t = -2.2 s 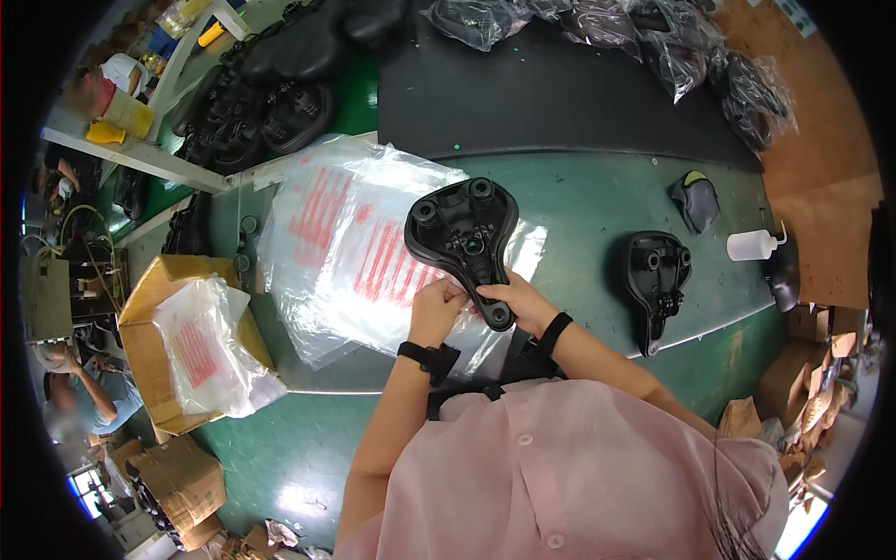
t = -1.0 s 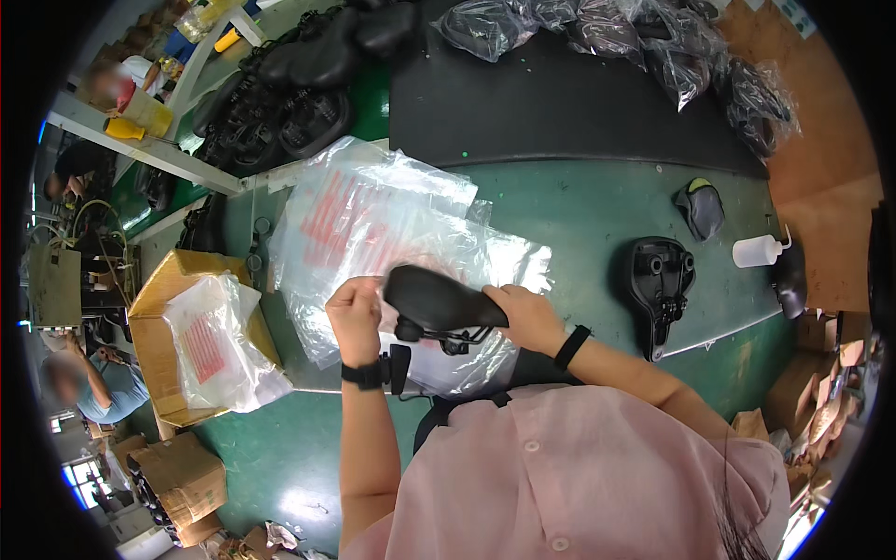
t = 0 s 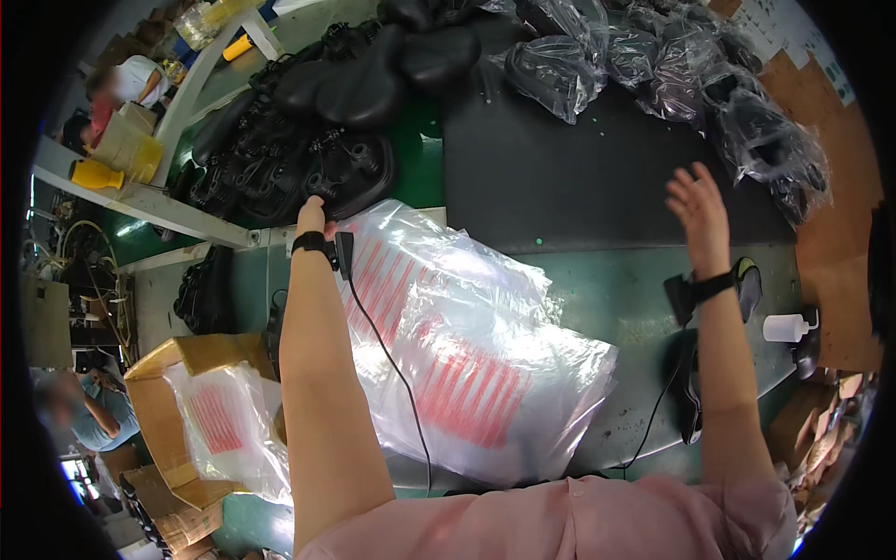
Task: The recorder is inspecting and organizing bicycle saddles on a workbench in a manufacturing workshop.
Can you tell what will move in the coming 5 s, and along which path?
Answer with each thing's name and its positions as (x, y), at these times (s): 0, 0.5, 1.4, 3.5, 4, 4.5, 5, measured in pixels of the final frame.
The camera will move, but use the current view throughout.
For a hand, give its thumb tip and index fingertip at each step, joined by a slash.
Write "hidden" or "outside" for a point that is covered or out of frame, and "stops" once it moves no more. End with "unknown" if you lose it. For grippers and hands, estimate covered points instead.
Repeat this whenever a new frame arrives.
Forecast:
black bicycle saddle: (349, 171) (380, 258) (680, 469) (655, 427) (651, 424) (647, 422) (655, 425)
left hand: (319, 195)/(324, 206) (325, 280)/(324, 256) (605, 430)/(619, 379) (613, 415)/(607, 340) (615, 386)/(604, 348) (609, 367)/(603, 346) (617, 412)/(617, 336)
right hand: (700, 183)/(693, 166) (551, 330)/(548, 280) (658, 431)/(606, 477) (616, 467)/(611, 426) stops

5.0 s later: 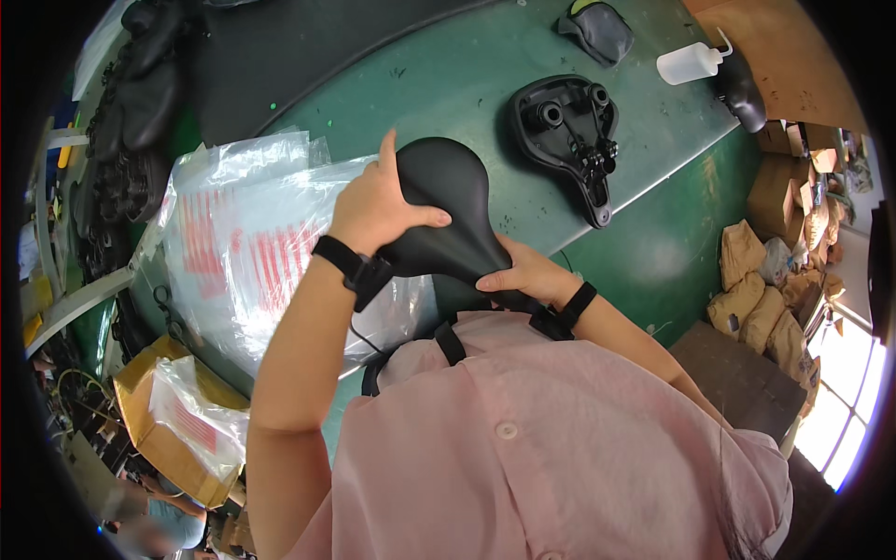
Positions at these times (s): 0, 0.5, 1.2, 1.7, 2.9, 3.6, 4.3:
black bicycle saddle: (441, 214) (437, 213) (433, 216) (432, 245) (446, 224) (344, 213) (325, 167)
clear plastic bag with red print: (287, 263) (287, 263) (287, 263) (287, 263) (296, 251) (272, 277) (278, 285)
left hand: (442, 218)/(398, 137) (412, 175)/(408, 159) (458, 260)/(396, 192) (340, 243)/(322, 212) (361, 269)/(361, 260) (383, 260)/(377, 254) (281, 301)/(296, 305)
right hand: (480, 288)/(475, 241) (489, 279)/(473, 242) (511, 249)/(480, 274) (519, 287)/(477, 278) (515, 258)/(503, 207) (413, 275)/(391, 247) (393, 229)/(379, 177)

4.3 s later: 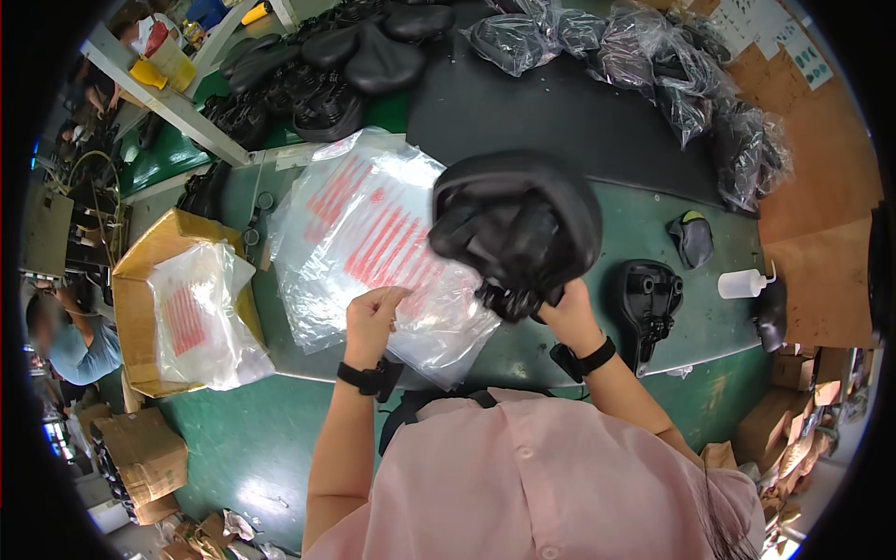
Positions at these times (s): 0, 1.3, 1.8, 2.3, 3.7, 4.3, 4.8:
black bicycle saddle: (515, 231) (676, 77) (629, 108) stops
clear plastic bag with red print: (413, 280) (676, 85) (626, 114) stops
black bicycle saddle: (382, 62) (382, 62) (381, 68) (499, 250) (560, 261) (470, 260) (499, 256)
clear plastic bag with red print: hidden (407, 217) (407, 217) (407, 217) (404, 263) (413, 280) (408, 279)
left hand: (396, 294)/(402, 306) (391, 104)/(394, 119) (380, 86)/(362, 98) (452, 280)/(498, 272) (459, 315)/(451, 322) (471, 323)/(460, 321) (445, 306)/(449, 304)
right hand: (523, 300)/(536, 261) (677, 110)/(669, 103) (509, 183)/(493, 190) (590, 225)/(546, 227) (562, 326)/(560, 304) (484, 312)/(479, 297) (512, 315)/(505, 297)

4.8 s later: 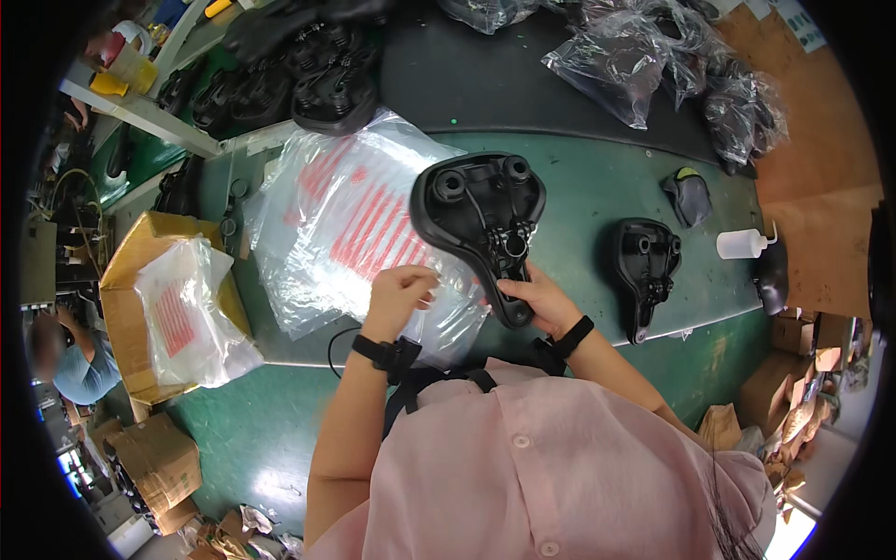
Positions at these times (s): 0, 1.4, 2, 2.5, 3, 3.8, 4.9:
black bicycle saddle: (480, 220) (490, 237) (507, 228) (470, 233) (507, 198) (450, 236) hidden
clear plastic bag with red print: (389, 252) (388, 247) (412, 262) (398, 263) (409, 271) (442, 201) hidden
black bicycle saddle: (335, 95) (335, 95) (335, 95) (335, 95) (335, 95) (335, 95) (338, 123)
left hand: (428, 277)/(432, 275) (458, 310)/(444, 311) (366, 274)/(361, 268) (458, 303)/(444, 308) (389, 264)/(389, 271) (386, 302)/(399, 276) (302, 142)/(291, 130)
right hand: (499, 283)/(491, 263) (520, 308)/(507, 286) (520, 282)/(516, 265) (494, 293)/(482, 275) (525, 271)/(540, 225) (496, 290)/(491, 268) (472, 142)/(459, 75)

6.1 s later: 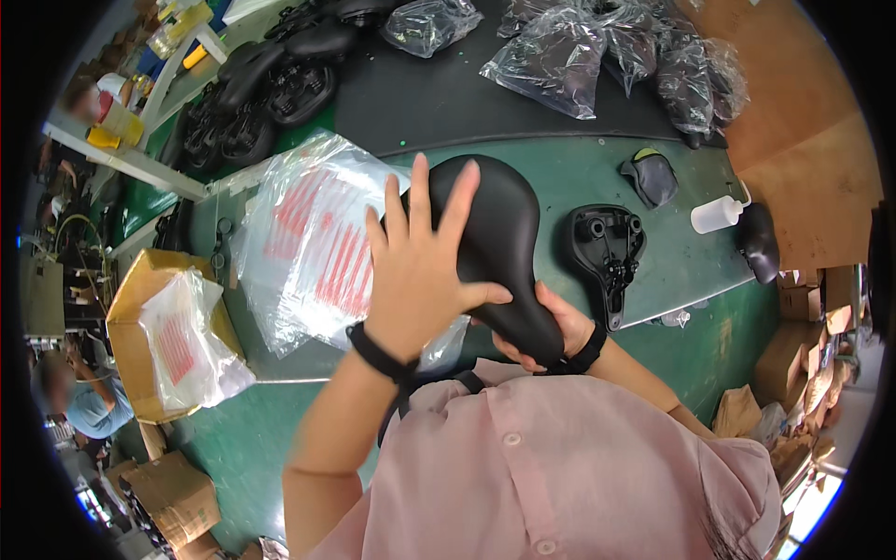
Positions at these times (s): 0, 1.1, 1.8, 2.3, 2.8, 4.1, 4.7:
clear plastic bag with red print: (357, 273) (374, 280) (368, 285) stops
left hand: (498, 293)/(465, 168) (402, 307)/(408, 305) unknown
right hand: (545, 271)/(482, 318) (508, 280)/(508, 272) (296, 454)/(255, 401) (210, 515)/(231, 543) (331, 504)/(358, 502) (458, 436)/(449, 422) (394, 465)/(385, 448)

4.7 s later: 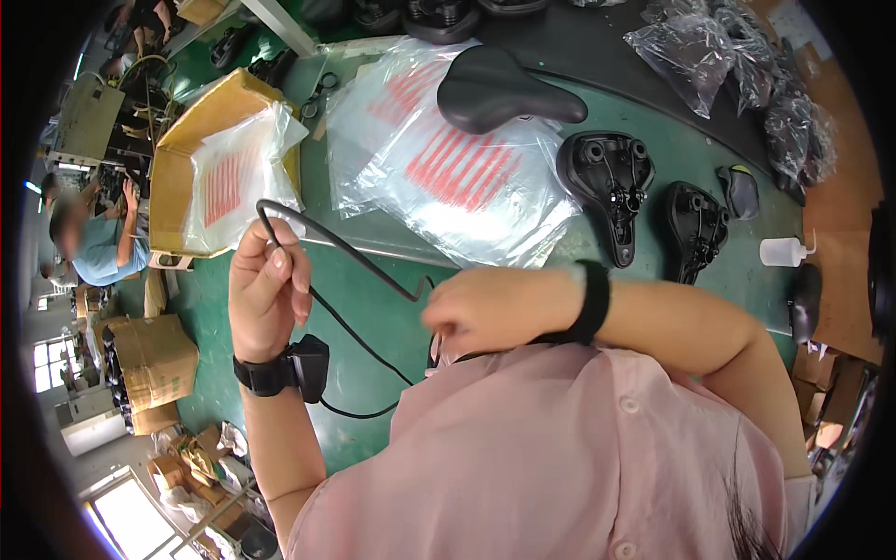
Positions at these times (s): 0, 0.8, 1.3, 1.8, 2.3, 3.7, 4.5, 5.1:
black bicycle saddle: (606, 182) (606, 182) (606, 182) (606, 182) (606, 182) (599, 178) (597, 171) (600, 131)
black bicycle saddle: (501, 91) (501, 91) (501, 91) (501, 91) (501, 91) (382, 48) (371, 49) (371, 49)
clear plastic bag with red print: (473, 179) (473, 179) (473, 179) (473, 179) (473, 179) (473, 179) (472, 170) (473, 152)
left hand: (279, 246)/(290, 238) (365, 392)/(372, 395) (366, 378)/(379, 355) (415, 344)/(411, 327) (394, 351)/(399, 337) (377, 85)/(402, 75) (552, 243)/(542, 212) (535, 154)/(533, 162)
right hand: (455, 351)/(450, 330) (249, 367)/(266, 377) (399, 352)/(406, 344) (417, 346)/(412, 344) (440, 386)/(437, 378) (598, 229)/(606, 221) (606, 217)/(598, 216) (612, 185)/(598, 176)

